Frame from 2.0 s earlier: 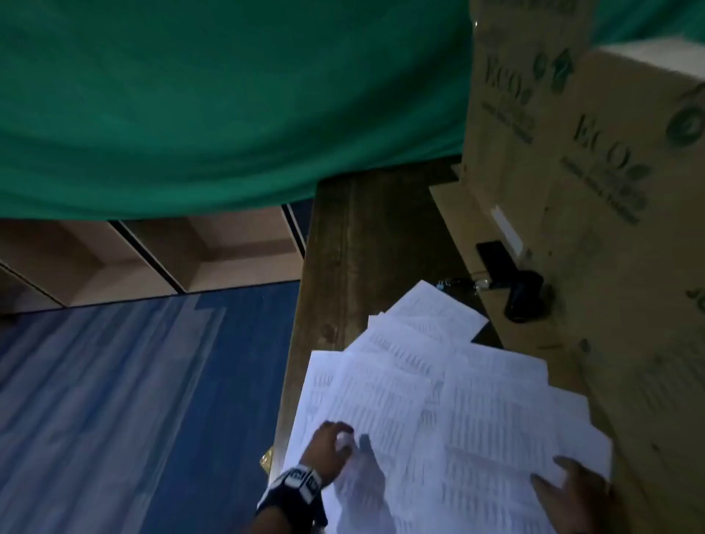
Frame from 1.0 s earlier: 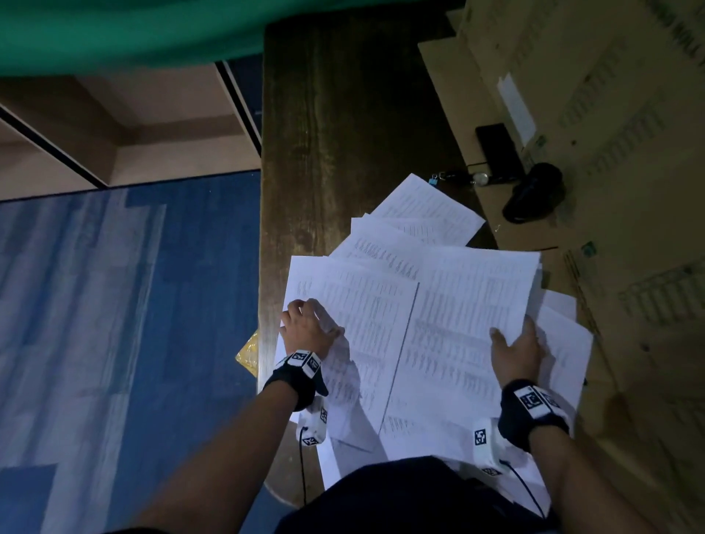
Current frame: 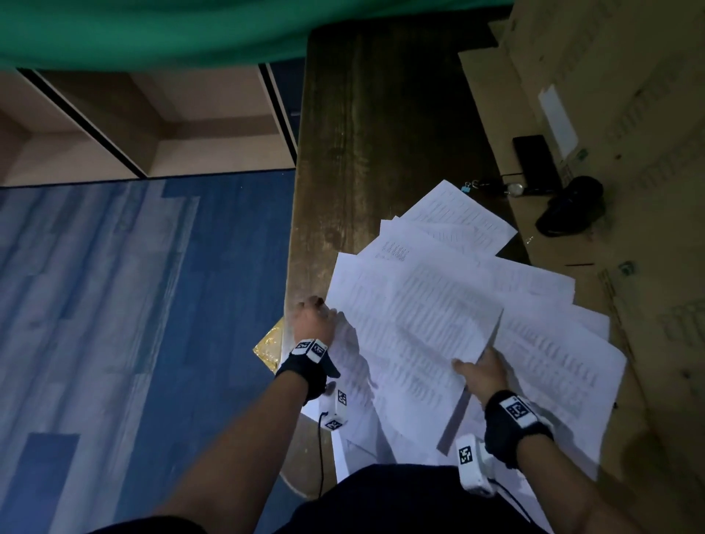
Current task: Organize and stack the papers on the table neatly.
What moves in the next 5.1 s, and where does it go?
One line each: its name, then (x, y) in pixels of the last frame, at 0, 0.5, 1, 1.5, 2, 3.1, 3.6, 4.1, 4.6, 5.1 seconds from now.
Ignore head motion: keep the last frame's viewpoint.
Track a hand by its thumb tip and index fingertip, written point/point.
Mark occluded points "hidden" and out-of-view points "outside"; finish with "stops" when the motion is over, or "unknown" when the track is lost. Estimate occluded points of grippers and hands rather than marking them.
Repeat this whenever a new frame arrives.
stack of printed papers: (358, 369) (399, 369) (406, 368) (401, 373) (395, 374) (385, 362) (392, 359) (384, 356) (382, 352) (378, 362)
printed paper sheet: (424, 347) (421, 369) hidden hidden hidden hidden hidden hidden hidden hidden
printed paper sheet: (419, 253) (419, 253) (419, 253) (445, 290) hidden hidden hidden hidden hidden hidden
printed paper sheet: (556, 380) (556, 380) (556, 380) (556, 380) (554, 378) (524, 333) (414, 342) hidden hidden hidden
printed paper sheet: (430, 233) (430, 233) (430, 233) (430, 233) (430, 233) (430, 233) (430, 233) (430, 233) (437, 230) (460, 230)
printed paper sheet: (534, 284) (534, 284) (534, 284) (534, 284) (534, 284) (534, 284) (534, 284) (509, 292) (527, 281) (516, 311)
left hand: (332, 310)/(317, 299) (347, 323)/(332, 317) (378, 337)/(369, 328) (366, 352)/(368, 335) (367, 350)/(372, 343) (350, 340)/(349, 344) (336, 313)/(353, 328) (353, 343)/(349, 339) (347, 336)/(348, 337) (347, 334)/(350, 336)
right hand: (450, 361)/(460, 351) (460, 369)/(465, 362) (440, 369)/(445, 372) (496, 306)/(476, 306) (495, 349)/(494, 345) (578, 322)/(583, 321) (458, 320)/(460, 312) (468, 327)/(491, 316) (479, 280)/(484, 277) (488, 279)/(504, 266)

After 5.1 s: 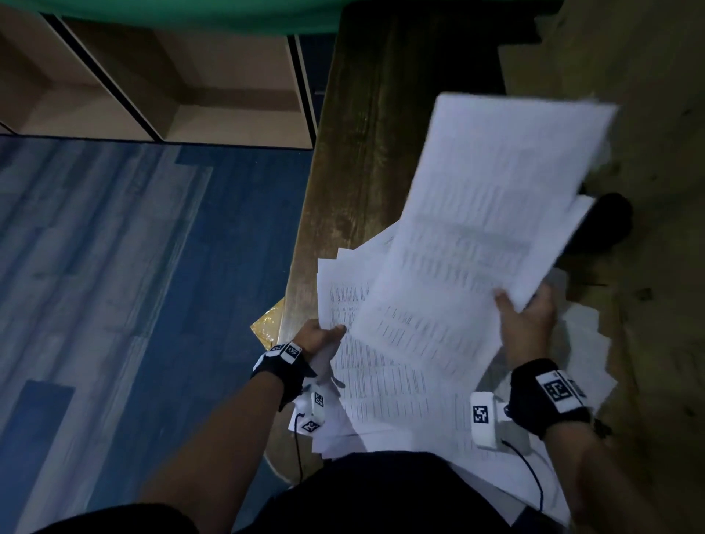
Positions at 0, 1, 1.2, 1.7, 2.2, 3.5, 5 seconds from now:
stack of printed papers: (374, 358) (373, 355) (361, 351) (360, 351) (359, 352) (369, 350) (354, 342)
printed paper sheet: (523, 324) (497, 368) (498, 362) (508, 366) (518, 381) (531, 283) hidden
left hand: (346, 326)/(349, 328) (344, 344)/(343, 343) (330, 333)/(327, 336) (330, 337)/(322, 339) (332, 336)/(318, 339) (340, 330)/(334, 338) (322, 334)/(319, 328)
right hand: (499, 290)/(517, 277) (498, 375)/(545, 360) (505, 377)/(565, 359) (520, 377)/(586, 366) (543, 375)/(559, 397) (535, 245)/(569, 193) (504, 342)/(517, 279)

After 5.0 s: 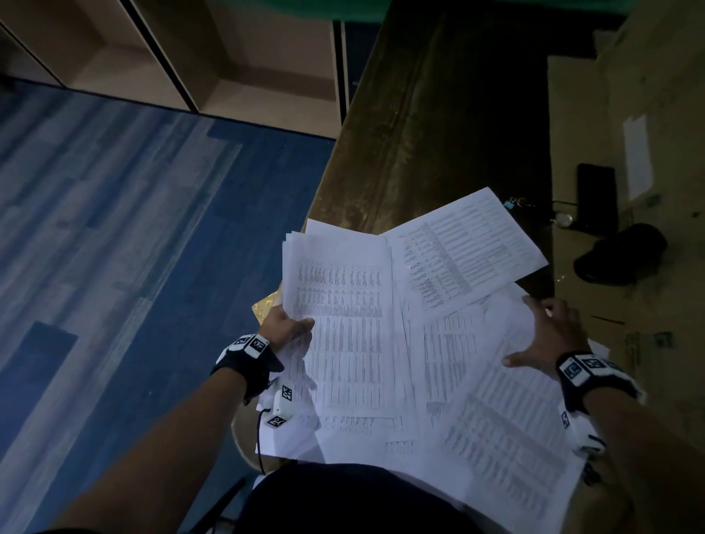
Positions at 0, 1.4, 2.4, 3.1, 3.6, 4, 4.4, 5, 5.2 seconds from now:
stack of printed papers: (344, 336) (376, 351) (334, 334) (322, 329) (303, 337) (318, 353) (332, 346) (354, 352) (348, 351)
printed paper sheet: (507, 424) (525, 298) hidden hidden hidden hidden hidden hidden hidden
printed paper sheet: (457, 253) (457, 253) (457, 253) (429, 196) (427, 295) (410, 371) (518, 297) hidden hidden
left hand: (312, 322)/(310, 315) (344, 318)/(344, 310) (298, 313)/(288, 316) (288, 311)/(274, 315) (260, 322)/(257, 323) (271, 336)/(265, 336) (296, 324)/(294, 324) (326, 329)/(325, 322) (313, 330)/(311, 324)
right hand: (500, 364)/(526, 300) (548, 232)/(542, 221) (484, 292)/(497, 274) (456, 260)/(497, 207) (446, 320)/(469, 269) (399, 369)/(417, 350) (512, 239)/(522, 228) (385, 339)/(392, 332) (463, 326)/(478, 311)

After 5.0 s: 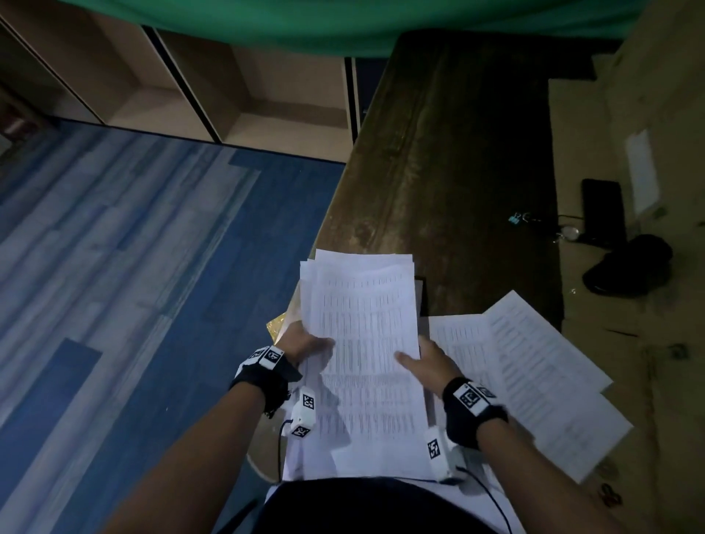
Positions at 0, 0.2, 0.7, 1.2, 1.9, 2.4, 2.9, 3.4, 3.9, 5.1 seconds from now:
stack of printed papers: (361, 363) (356, 363) (356, 366) (355, 363) (325, 327) (386, 354) (406, 365) (423, 368) (363, 350) (387, 365)
printed paper sheet: (468, 363) (468, 363) (479, 415) (476, 404) (475, 324) (437, 336) (436, 370) (457, 385) (409, 344) hidden
printed paper sheet: (578, 432) (578, 432) (578, 432) (578, 432) (578, 432) (578, 432) (578, 432) (559, 474) (559, 339) (407, 319)
left hand: (335, 340)/(334, 333) (322, 341)/(321, 336) (321, 344)/(317, 335) (319, 343)/(316, 334) (291, 321)/(287, 323) (347, 312)/(358, 326) (354, 329)/(367, 332) (371, 349)/(367, 336) (319, 328)/(321, 321) (348, 319)/(348, 336)
right hand: (392, 350)/(399, 344) (470, 337)/(484, 323) (478, 370)/(527, 308) (480, 338)/(495, 293) (507, 258)/(495, 238) (443, 258)/(433, 239) (491, 312)/(493, 292) (542, 373)/(543, 363) (556, 252)/(531, 251) (385, 276)/(365, 270)

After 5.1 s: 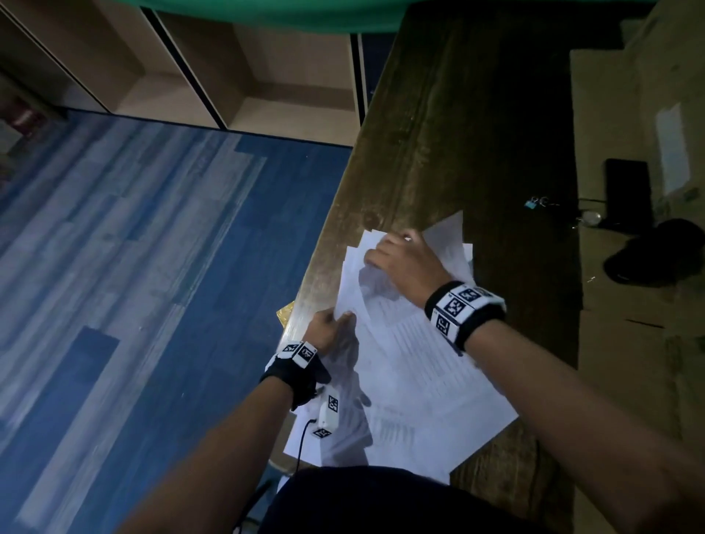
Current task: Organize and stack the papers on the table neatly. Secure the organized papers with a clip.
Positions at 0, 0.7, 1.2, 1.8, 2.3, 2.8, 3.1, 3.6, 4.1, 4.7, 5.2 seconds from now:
stack of printed papers: (397, 358) (415, 361) (417, 354) (434, 210) (439, 239) (436, 226) (429, 241) (437, 254) (432, 257) (429, 255) (442, 262)
left hand: (356, 311)/(357, 328) (372, 344)/(372, 329) (375, 342)/(374, 330) (372, 251)/(375, 236) (385, 252)/(380, 237) (384, 234)/(380, 219) (381, 233)/(366, 217) (366, 176)/(368, 225) (378, 191)/(380, 202) (405, 237)/(406, 239) (340, 254)/(347, 239)
right hand: (393, 268)/(372, 262) (487, 329)/(503, 315) (467, 350)/(482, 349) (465, 249)/(485, 217) (464, 268)/(485, 233) (452, 257)/(477, 231) (458, 254)/(484, 226) (536, 165)/(504, 229) (494, 205)/(511, 194) (453, 229)/(444, 203) (536, 262)/(528, 239)

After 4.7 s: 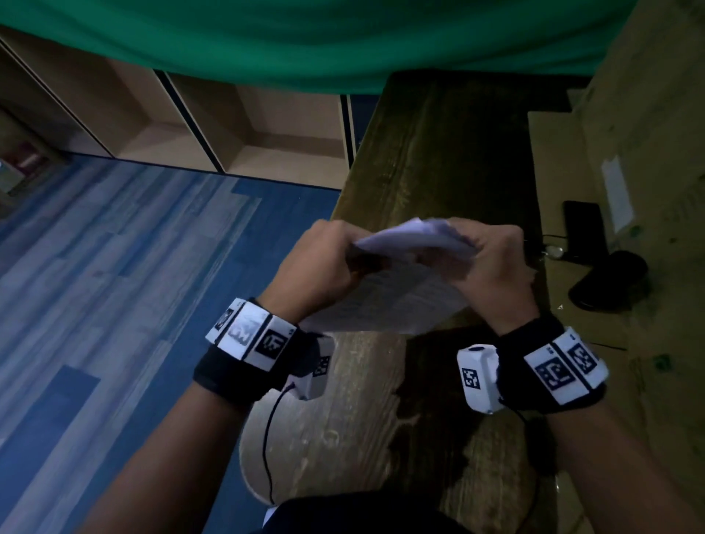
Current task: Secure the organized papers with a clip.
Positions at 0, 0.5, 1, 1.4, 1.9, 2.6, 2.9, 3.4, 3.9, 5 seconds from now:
stack of printed papers: (402, 275) (418, 285) (424, 283) (420, 281) (423, 286) (414, 258) (410, 283) (410, 284) (412, 264) (415, 280)
left hand: (382, 260)/(383, 262) (328, 279)/(334, 265) (361, 287)/(358, 282) (353, 257)/(359, 279) (359, 276)/(360, 282) (366, 232)/(356, 215) (370, 268)/(369, 264) (364, 228)/(372, 258) (369, 239)/(375, 221) (376, 277)/(377, 278)
right hand: (420, 252)/(413, 231) (494, 283)/(492, 266) (476, 302)/(488, 295) (493, 273)/(485, 278) (474, 266)/(484, 236) (450, 265)/(465, 247) (430, 290)/(446, 279) (462, 233)/(449, 247) (451, 243)/(463, 245) (444, 278)/(453, 275)

